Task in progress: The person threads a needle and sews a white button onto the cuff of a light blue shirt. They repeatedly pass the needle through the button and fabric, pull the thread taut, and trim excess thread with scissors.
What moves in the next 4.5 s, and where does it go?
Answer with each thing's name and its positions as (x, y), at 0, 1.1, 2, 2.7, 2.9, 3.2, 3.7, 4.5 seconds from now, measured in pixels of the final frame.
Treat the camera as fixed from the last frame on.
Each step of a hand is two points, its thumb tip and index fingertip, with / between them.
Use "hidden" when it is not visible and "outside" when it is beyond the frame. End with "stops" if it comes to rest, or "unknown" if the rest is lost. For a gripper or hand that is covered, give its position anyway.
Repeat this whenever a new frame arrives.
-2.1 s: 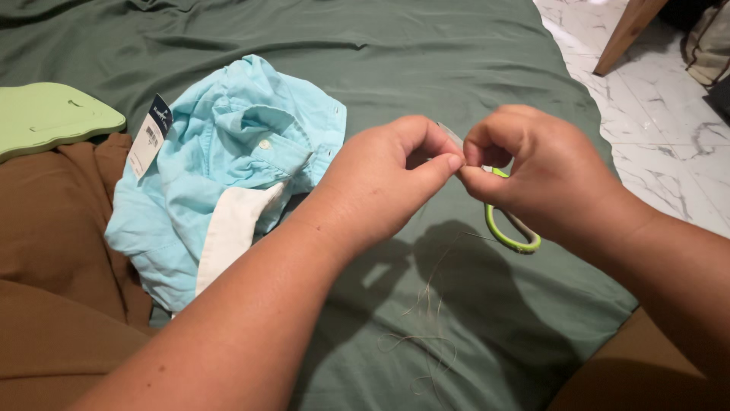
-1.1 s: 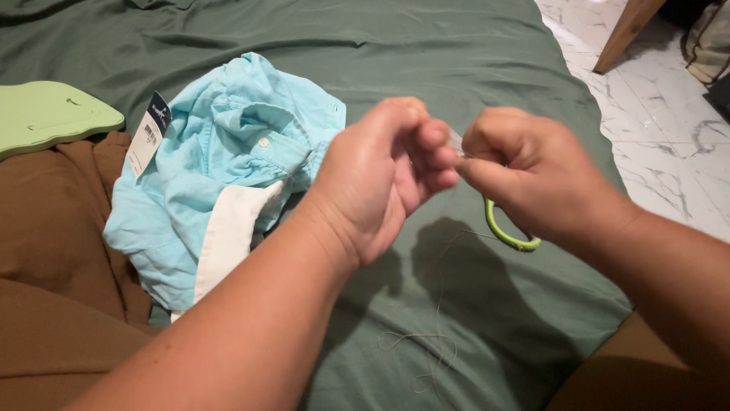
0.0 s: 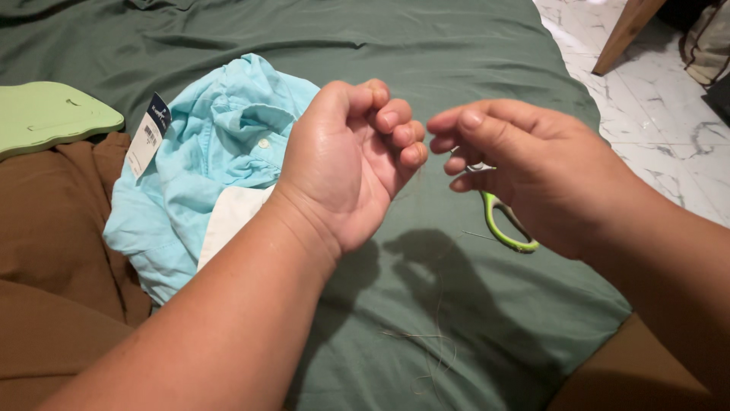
needle with beige thread: (411, 143) (426, 118) (417, 145) (406, 167) (401, 141) (415, 142) (394, 139) (482, 146)
left hand: (372, 94)/(372, 104) (354, 75)/(362, 85) (406, 88)/(412, 94) (378, 63)/(369, 89) (323, 61)/(312, 83) (283, 65)/(286, 72) (263, 59)/(269, 61) (438, 134)/(449, 145)
right hand: (473, 116)/(436, 130) (477, 138)/(466, 146) (449, 152)/(406, 164) (436, 171)/(406, 197) (470, 147)/(469, 172) (523, 164)/(514, 184) (537, 135)/(524, 156) (468, 140)/(460, 155)

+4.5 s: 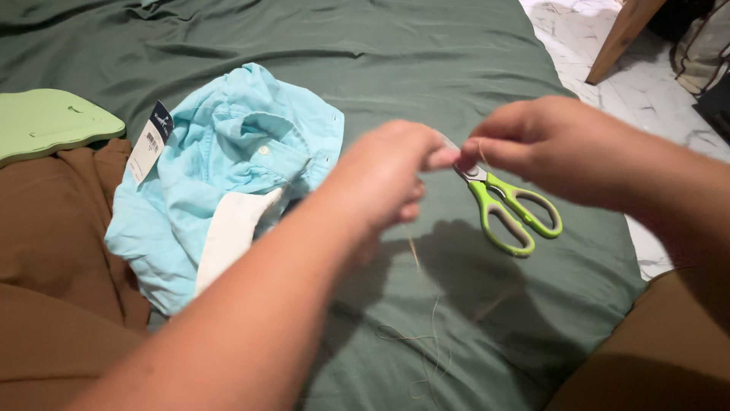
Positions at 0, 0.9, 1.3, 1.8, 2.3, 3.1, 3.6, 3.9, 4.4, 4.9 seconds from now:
light blue shirt: (222, 183) (222, 183) (222, 183) (222, 183) (222, 183) (220, 169) (259, 184) (245, 179) (271, 179) (277, 186)
needle with beige thread: (477, 154) (429, 121) (411, 116) (420, 118) (553, 105) (446, 192) (432, 191) (439, 189) (422, 206) (420, 200)
left hand: (433, 143)/(445, 152) (352, 119)/(372, 125) (311, 95)/(327, 97) (292, 110)/(308, 109) (404, 259)/(408, 249) (286, 186)/(248, 167) (371, 173)/(381, 174) (342, 156)/(325, 140) (292, 151)/(289, 154) (390, 242)/(364, 223)
right hand: (463, 148)/(455, 162) (499, 145)/(486, 151) (513, 149)/(503, 159) (525, 144)/(521, 159) (572, 72)/(556, 87) (461, 184)/(453, 187) (448, 177)/(439, 187) (441, 185)/(442, 191) (432, 198)/(426, 204) (431, 190)/(423, 193)

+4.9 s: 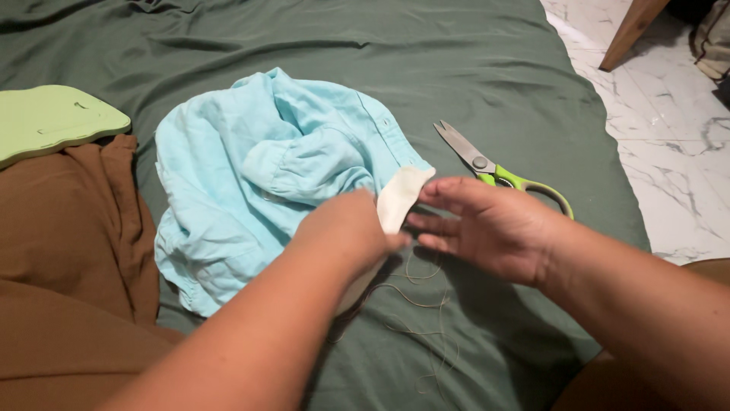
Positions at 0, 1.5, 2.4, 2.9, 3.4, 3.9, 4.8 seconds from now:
light blue shirt: (279, 183) (328, 150) (317, 191) (295, 189) (276, 192) (276, 178) (264, 173)
needle with beige thread: (424, 196) (396, 165) (405, 189) (443, 200) (471, 194) (371, 185) (398, 192)
left hand: (394, 238)/(368, 218) (266, 55)/(316, 52) (381, 209)/(370, 175) (334, 171)/(327, 167) (297, 167)/(275, 158) (308, 155)/(296, 157) (352, 159)/(351, 167)
right hand: (436, 186)/(427, 189) (400, 155)/(395, 169) (415, 187)/(407, 197) (452, 184)/(446, 184) (477, 180)/(470, 188) (380, 187)/(375, 177) (426, 217)/(413, 203)

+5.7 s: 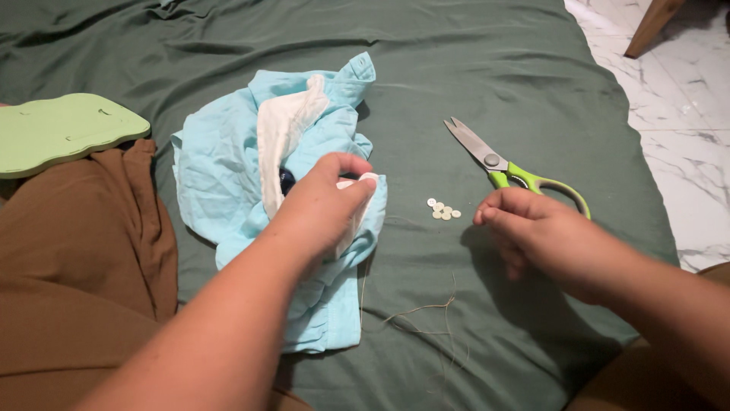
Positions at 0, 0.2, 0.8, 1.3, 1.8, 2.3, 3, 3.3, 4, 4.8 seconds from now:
light blue shirt: (279, 194) (277, 194) (273, 183) (272, 177) (271, 181) (271, 179) (277, 191) (269, 191) (267, 197) (266, 198)
needle with beige thread: (476, 210) (478, 208) (474, 209) (479, 203) (510, 144) (474, 218) (465, 177) (456, 182) (451, 187) (455, 191)
single white button: hidden hidden (435, 199) (442, 206) (428, 201) (425, 203) (422, 159) (430, 163) (440, 177) (444, 185)
left hand: (374, 183)/(368, 173) (373, 187)/(370, 174) (416, 213)/(403, 206) (440, 217)/(437, 207) (426, 216)/(415, 204) (426, 209)/(422, 202) (422, 166)/(422, 148) (423, 173)/(429, 156) (433, 182)/(442, 168) (441, 187)/(451, 177)
right hand: (482, 212)/(477, 227) (490, 214)/(483, 228) (490, 205)/(481, 205) (495, 187)/(486, 188) (508, 159)/(496, 163) (487, 207)/(472, 213) (480, 191)/(460, 191) (473, 200)/(452, 202) (465, 199)/(445, 201) (466, 199)/(444, 200)

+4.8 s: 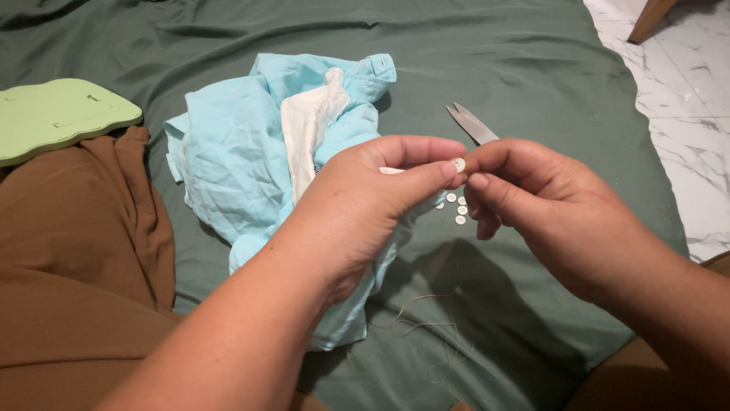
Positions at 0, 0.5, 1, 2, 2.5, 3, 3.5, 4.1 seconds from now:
light blue shirt: (274, 177) (280, 181) (303, 198) (327, 232) (328, 232) (327, 233) (326, 231) (313, 211)
needle with beige thread: (465, 174) (473, 172) (476, 160) (457, 185) (455, 186) (449, 178) (432, 168) (428, 152)
single white button: (457, 166) (470, 169) (474, 157) hidden hidden hidden hidden hidden
left hand: (456, 167)/(464, 158) (424, 181)/(425, 140) (417, 159)/(426, 133) (422, 185)/(416, 159) (420, 169)/(418, 146) (418, 170)/(430, 150) (423, 174)/(434, 154) (432, 167)/(433, 137)
right hand: (478, 181)/(454, 182) (488, 174)/(469, 173) (491, 166)/(475, 164) (465, 187)/(440, 186) (456, 193)/(431, 189) (457, 189)/(433, 186) (462, 172)/(438, 166) (464, 159)/(447, 149)

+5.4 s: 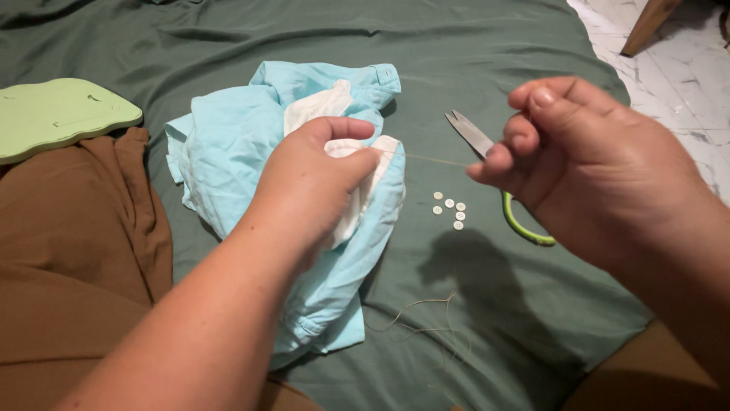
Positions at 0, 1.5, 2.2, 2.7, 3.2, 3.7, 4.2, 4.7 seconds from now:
needle with beige thread: (513, 120) (469, 165) (473, 167) (445, 144) (438, 156) (436, 161) (427, 203) (424, 166)
left hand: (379, 158)/(374, 134) (409, 159)/(405, 151) (384, 160)/(379, 145) (426, 162)/(429, 145) (423, 163)/(418, 136) (425, 174)/(421, 149) (401, 146)/(396, 144) (402, 155)/(395, 151)
right hand: (546, 94)/(523, 102) (470, 163)/(446, 150) (492, 158)/(468, 170) (463, 128)/(437, 143) (459, 156)/(441, 156) (444, 163)/(440, 168) (434, 208)/(426, 206) (431, 160)/(426, 167)

